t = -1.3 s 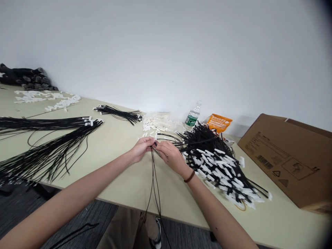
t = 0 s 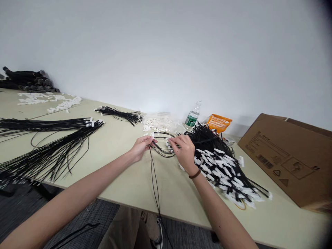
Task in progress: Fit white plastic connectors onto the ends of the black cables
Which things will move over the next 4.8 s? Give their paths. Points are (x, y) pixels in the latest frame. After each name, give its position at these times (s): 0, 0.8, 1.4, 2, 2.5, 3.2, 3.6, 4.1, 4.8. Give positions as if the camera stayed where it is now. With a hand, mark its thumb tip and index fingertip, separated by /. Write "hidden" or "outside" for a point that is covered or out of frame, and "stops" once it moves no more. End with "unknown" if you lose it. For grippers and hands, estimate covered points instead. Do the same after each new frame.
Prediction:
left hand: (155, 138)/(156, 141) (155, 137)/(154, 138) (154, 136)/(154, 138) (155, 136)/(154, 138) (156, 138)/(155, 140) (159, 142)/(158, 145) stops
right hand: (171, 140)/(169, 141) (170, 141)/(170, 144) (170, 140)/(170, 144) (169, 142)/(170, 147) (170, 141)/(171, 146) (165, 144)/(164, 146) stops

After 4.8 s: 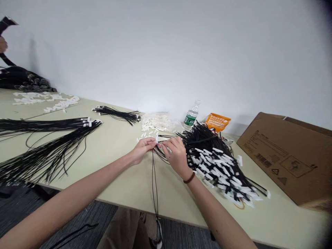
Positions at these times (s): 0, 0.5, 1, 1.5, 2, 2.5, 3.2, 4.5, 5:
black cable bundle with white connectors: (161, 155) (156, 148) (156, 148) (160, 150) (161, 152) (161, 153) (162, 157) (159, 154) (161, 152)
left hand: (158, 142)/(158, 145) (155, 139)/(155, 141) (154, 138)/(155, 141) (151, 136)/(152, 139) (153, 137)/(153, 139) (154, 138)/(152, 140) (156, 142)/(155, 144) (157, 141)/(155, 143) (154, 138)/(154, 141)
right hand: (163, 144)/(161, 146) (154, 153)/(151, 152) (155, 152)/(151, 152) (178, 134)/(174, 134) (170, 141)/(167, 140) (169, 141)/(167, 140) (163, 145)/(161, 146) (160, 147)/(155, 144) (164, 142)/(160, 140)

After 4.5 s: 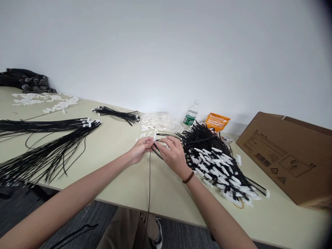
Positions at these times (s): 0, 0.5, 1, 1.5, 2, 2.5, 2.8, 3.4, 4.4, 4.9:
left hand: (156, 141)/(155, 143) (153, 138)/(153, 141) (152, 138)/(151, 141) (152, 141)/(150, 143) (158, 126)/(159, 125) (160, 132)/(163, 133) (158, 133)/(158, 131) (150, 151)/(144, 149) (151, 148)/(148, 146) (148, 145)/(150, 143)
right hand: (160, 147)/(154, 144) (163, 142)/(159, 140) (187, 130)/(187, 126) (177, 134)/(174, 130) (174, 137)/(168, 132) (165, 142)/(162, 148) (171, 139)/(166, 145) (177, 135)/(173, 134) (165, 136)/(163, 139) (166, 139)/(162, 138)

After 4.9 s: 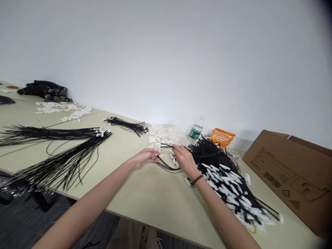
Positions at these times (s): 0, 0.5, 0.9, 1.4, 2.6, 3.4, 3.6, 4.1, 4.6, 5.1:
black cable bundle with white connectors: (168, 167) (168, 171) (167, 170) (169, 170) (169, 171) (169, 171) (169, 172) (170, 171) (172, 170) (227, 147)
left hand: (158, 157)/(159, 155) (162, 152)/(161, 155) (163, 153)/(161, 156) (164, 155)/(160, 156) (166, 156)/(162, 159) (167, 156)/(163, 158) (167, 157)/(163, 159) (168, 158)/(164, 161) (168, 156)/(165, 157) (163, 153)/(160, 153)
right hand: (175, 152)/(171, 151) (176, 161)/(171, 158) (177, 160)/(172, 158) (179, 159)/(172, 153) (174, 161)/(171, 163) (173, 161)/(171, 163) (173, 162)/(171, 163) (171, 163)/(170, 166) (177, 159)/(175, 158) (237, 125)/(234, 127)

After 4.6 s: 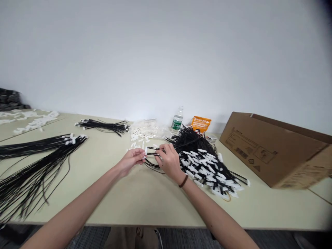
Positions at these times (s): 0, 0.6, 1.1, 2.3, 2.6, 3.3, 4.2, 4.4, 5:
black cable bundle with white connectors: (153, 165) (199, 133) hidden hidden hidden hidden hidden hidden hidden
black cable bundle with white connectors: hidden hidden hidden (36, 85) (136, 164) (133, 183) (131, 192) (131, 195) (148, 193)
left hand: (147, 153)/(146, 154) (143, 150)/(141, 150) (121, 143)/(121, 142) outside/(2, 17) (110, 104)/(125, 104) (128, 142)/(130, 140) (134, 150)/(135, 150) (136, 155)/(138, 154) (140, 155)/(142, 152)
right hand: (157, 153)/(155, 153) (205, 111)/(203, 114) unknown

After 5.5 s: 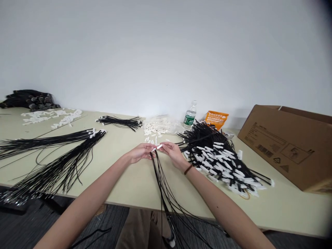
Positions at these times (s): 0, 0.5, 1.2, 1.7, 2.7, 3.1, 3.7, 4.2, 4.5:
black cable bundle with white connectors: (162, 185) (163, 185) (163, 184) (164, 184) (163, 182) (170, 180) stops
small white plastic connector: (159, 147) (157, 148) (155, 146) (155, 145) (154, 143) (153, 142) (154, 139) stops
left hand: (156, 149)/(158, 149) (155, 149)/(157, 148) (155, 146)/(154, 148) (157, 147)/(155, 149) (155, 145)/(155, 147) (152, 144)/(153, 145) stops
right hand: (162, 145)/(161, 144) (161, 146)/(160, 145) (159, 151)/(155, 149) (158, 152)/(156, 150) (180, 131)/(178, 132) (190, 128)/(189, 124) (164, 145)/(164, 148) stops

